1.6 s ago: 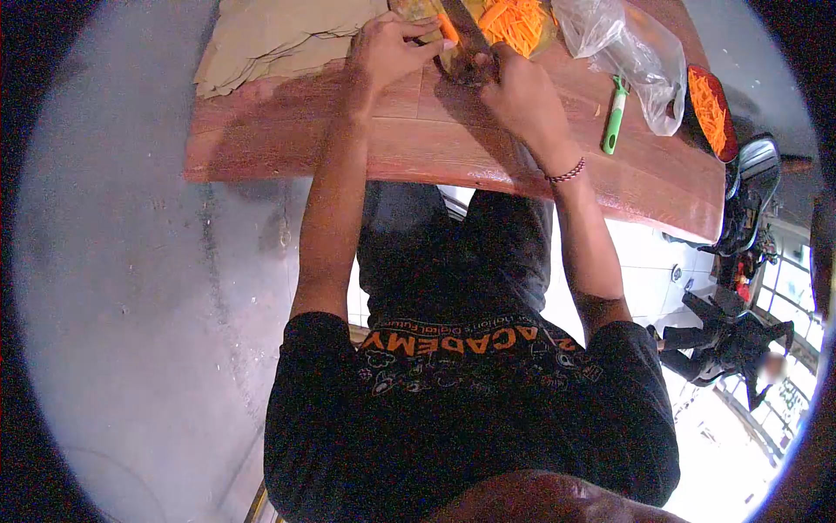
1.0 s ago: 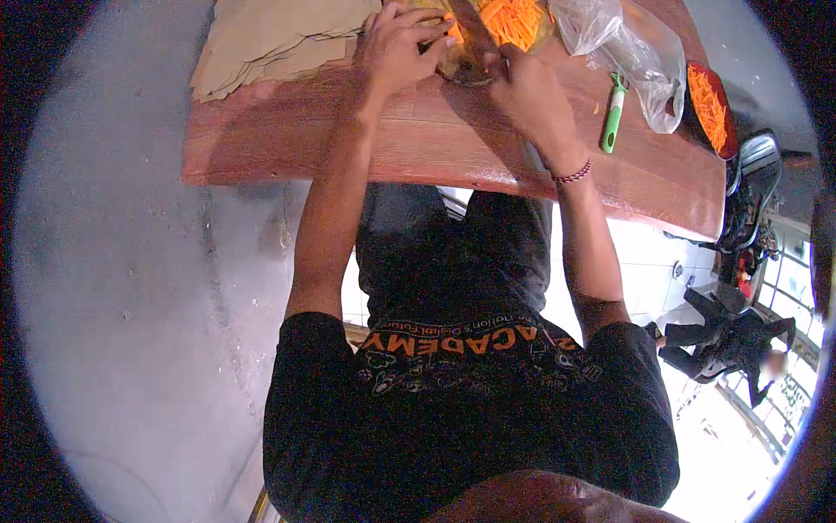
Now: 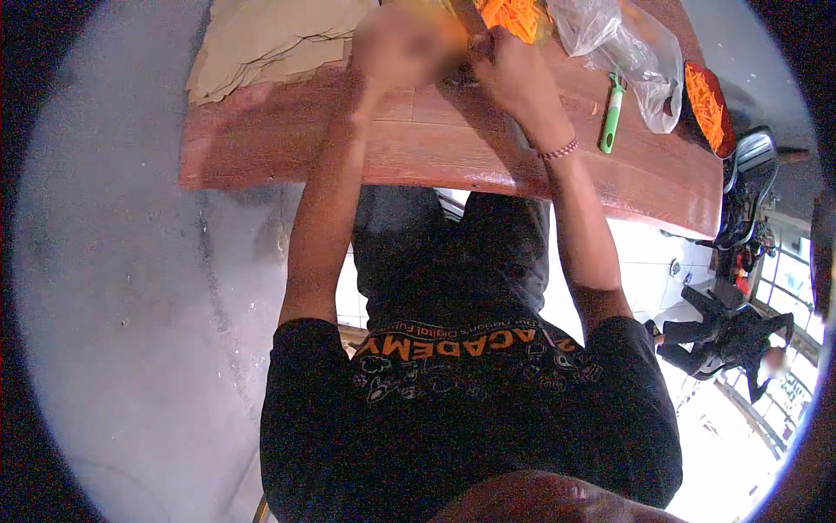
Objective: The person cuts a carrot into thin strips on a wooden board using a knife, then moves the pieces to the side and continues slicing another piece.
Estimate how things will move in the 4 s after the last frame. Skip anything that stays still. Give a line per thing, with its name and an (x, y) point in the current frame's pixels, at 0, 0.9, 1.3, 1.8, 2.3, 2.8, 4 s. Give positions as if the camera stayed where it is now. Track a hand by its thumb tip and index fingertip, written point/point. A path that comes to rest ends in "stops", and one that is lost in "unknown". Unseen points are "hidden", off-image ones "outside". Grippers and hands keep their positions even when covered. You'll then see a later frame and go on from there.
large kitchen knife: (478, 33) (463, 33) (472, 32) (469, 39) (452, 34) (469, 25) (470, 35)
carrot piece: hidden hidden hidden hidden (442, 30) (450, 23) (451, 10)
left hand: (444, 47)/(438, 28) (436, 44)/(436, 27) (444, 46)/(440, 27) (445, 46)/(439, 27) (432, 44)/(435, 29) (441, 43)/(444, 27) (454, 36)/(458, 19)
right hand: (468, 47)/(492, 49) (443, 65)/(471, 59) (473, 56)/(487, 52) (462, 62)/(483, 61) (442, 69)/(469, 62) (462, 32)/(480, 46) (479, 67)/(488, 49)

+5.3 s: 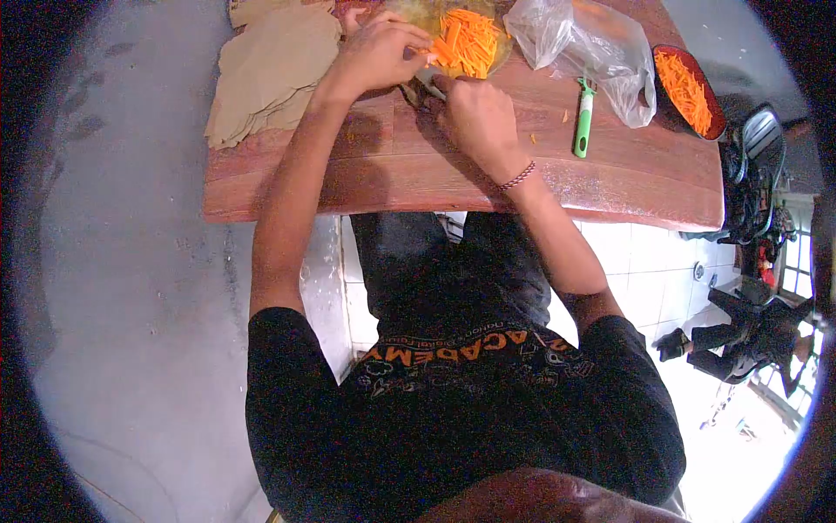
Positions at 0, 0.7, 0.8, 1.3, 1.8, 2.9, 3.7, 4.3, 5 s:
large kitchen knife: (428, 81) (427, 83) (432, 83) (454, 103) (506, 123) (476, 112) (479, 65) (490, 44) (526, 35)
carrot piece: (432, 55) (423, 47) (422, 46) (416, 42) (387, 23) hidden hidden hidden hidden
bunch of flat carrot slices: (444, 55) (444, 55) (444, 55) (444, 55) (444, 55) (407, 58) (416, 59) (380, 64) (380, 64)
left hand: (430, 55)/(427, 43) (450, 31)/(436, 20) (449, 33)/(439, 20) (415, 48)/(413, 20) (385, 31)/(382, 21) (395, 54)/(384, 42) (404, 56)/(403, 39) (446, 64)/(442, 47) (481, 58)/(467, 51)
right hand: (434, 104)/(440, 88) (439, 114)/(444, 95) (443, 114)/(449, 96) (469, 132)/(477, 117) (527, 146)/(524, 151) (489, 123)/(494, 124) (481, 72)/(490, 74) (494, 46)/(505, 55) (524, 38)/(526, 46)

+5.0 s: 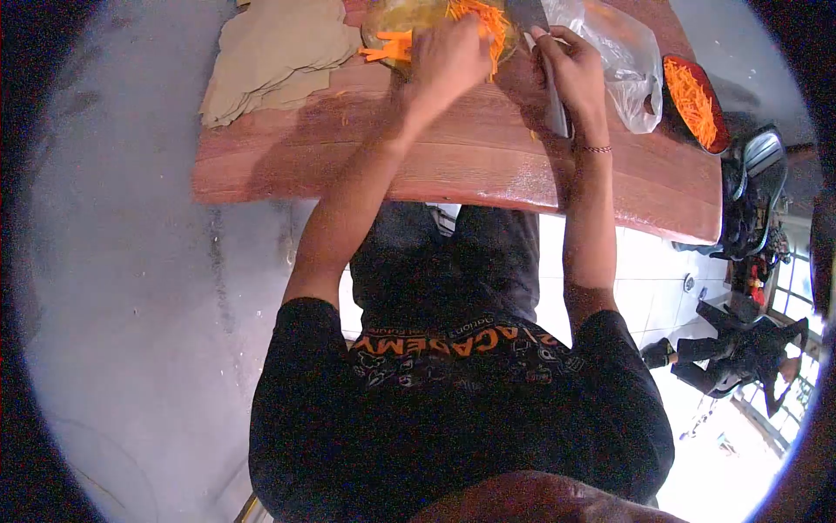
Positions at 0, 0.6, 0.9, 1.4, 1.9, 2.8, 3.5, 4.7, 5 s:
large kitchen knife: (534, 29) (504, 35) (496, 36) (501, 37) (492, 50) (483, 68) (457, 45) (461, 42) (456, 51)
bunch of flat carrot slices: (388, 47) (383, 42) (411, 3) (370, 16) stops
left hand: (486, 49)/(472, 41) (448, 40)/(435, 17) (433, 7)/outside (433, 17)/outside (435, 67)/(430, 33) (440, 66)/(425, 41) (441, 63)/(423, 41) (440, 63)/(423, 44) (440, 61)/(424, 35)
right hand: (533, 32)/(533, 41) (506, 47)/(513, 49) (500, 48)/(511, 47) (504, 49)/(509, 56) (498, 65)/(498, 66) (472, 73)/(478, 74) (458, 52)/(468, 49) (462, 48)/(474, 49) (456, 62)/(468, 63)

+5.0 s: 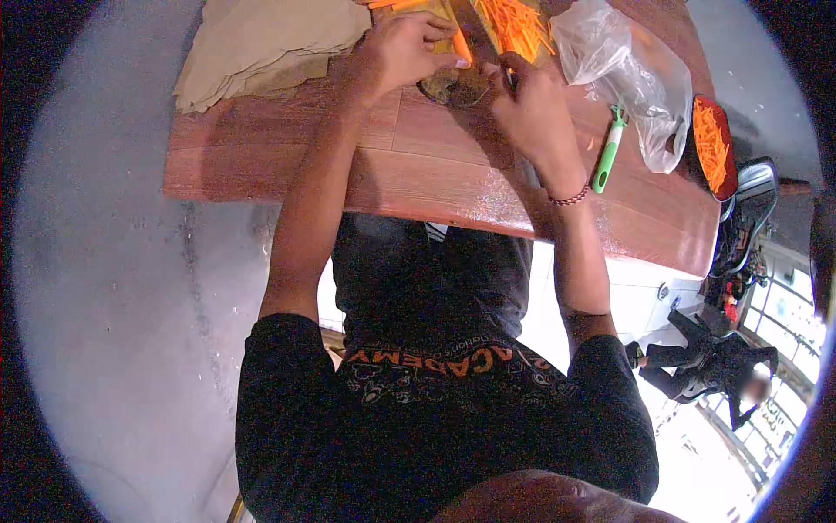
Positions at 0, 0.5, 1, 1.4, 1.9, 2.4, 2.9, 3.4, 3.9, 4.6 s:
large kitchen knife: (490, 59) (481, 56) (493, 43) (488, 59) (481, 59) (483, 44) (483, 60) (474, 57) (480, 44) (504, 57)
right hand: (490, 73)/(500, 74) (481, 83)/(494, 79) (491, 62)/(505, 65) (491, 77)/(500, 77) (482, 83)/(496, 83) (484, 67)/(499, 71) (487, 80)/(499, 83) (474, 82)/(491, 85) (478, 59)/(494, 63) (508, 66)/(516, 74)

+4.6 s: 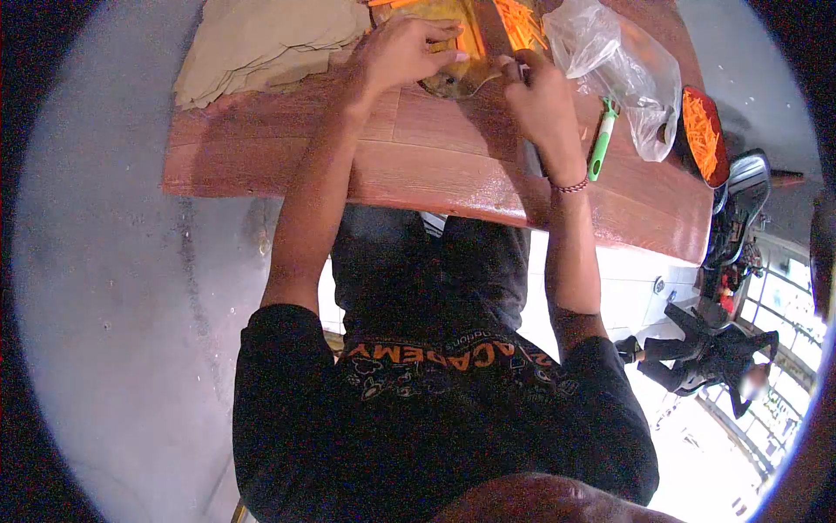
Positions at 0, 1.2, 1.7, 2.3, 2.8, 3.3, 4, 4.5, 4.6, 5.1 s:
large kitchen knife: (502, 51) (506, 51) (465, 38) (441, 24) (446, 41) (450, 31) (452, 34) (510, 28) stops
carrot piece: (462, 42) (464, 31) (451, 14) (432, 20) (436, 17) outside outside outside outside hidden
left hand: (463, 58)/(453, 34) (467, 40)/(463, 22) (394, 13)/(389, 10) (431, 24)/(432, 7) (433, 19)/(427, 4) outside outside outside outside outside
right hand: (506, 59)/(513, 67) (509, 63)/(517, 59) (471, 62)/(480, 47) (451, 63)/(451, 44) (466, 68)/(476, 71) (470, 68)/(471, 42) (467, 69)/(468, 41) (505, 35)/(515, 26) stops

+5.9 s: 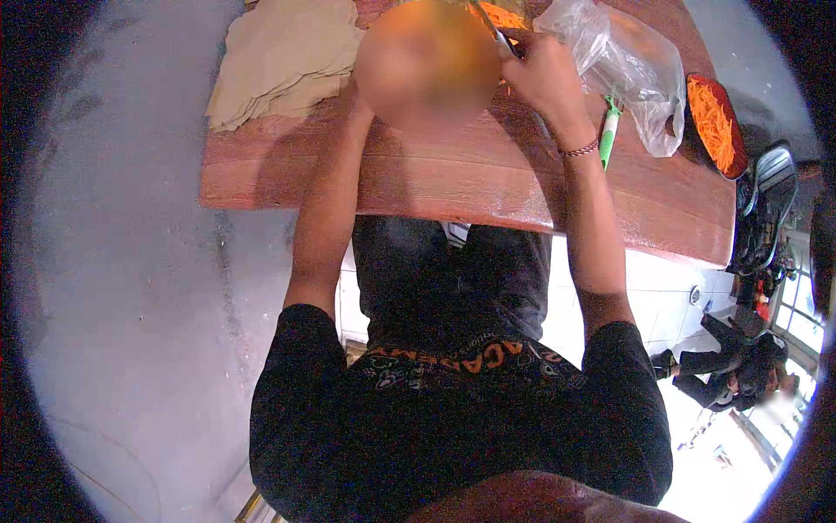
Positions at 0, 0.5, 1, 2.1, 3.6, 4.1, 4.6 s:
large kitchen knife: (500, 39) (505, 28) (494, 34) (481, 58) (472, 47) (470, 51) (482, 48)
flat carrot slice: hidden hidden (390, 34) (457, 50) stops
pile of thin carrot strips: (507, 18) (486, 29) stops
left hand: (443, 55)/(431, 50) (456, 28)/(447, 17) (397, 30)/(389, 24) (456, 62)/(447, 41) (441, 64)/(439, 53) stops
right hand: (492, 44)/(511, 51) (498, 36)/(512, 31) (489, 44)/(504, 42) (489, 70)/(496, 64) (473, 52)/(484, 51) (476, 63)/(483, 60) (482, 61)/(493, 60)

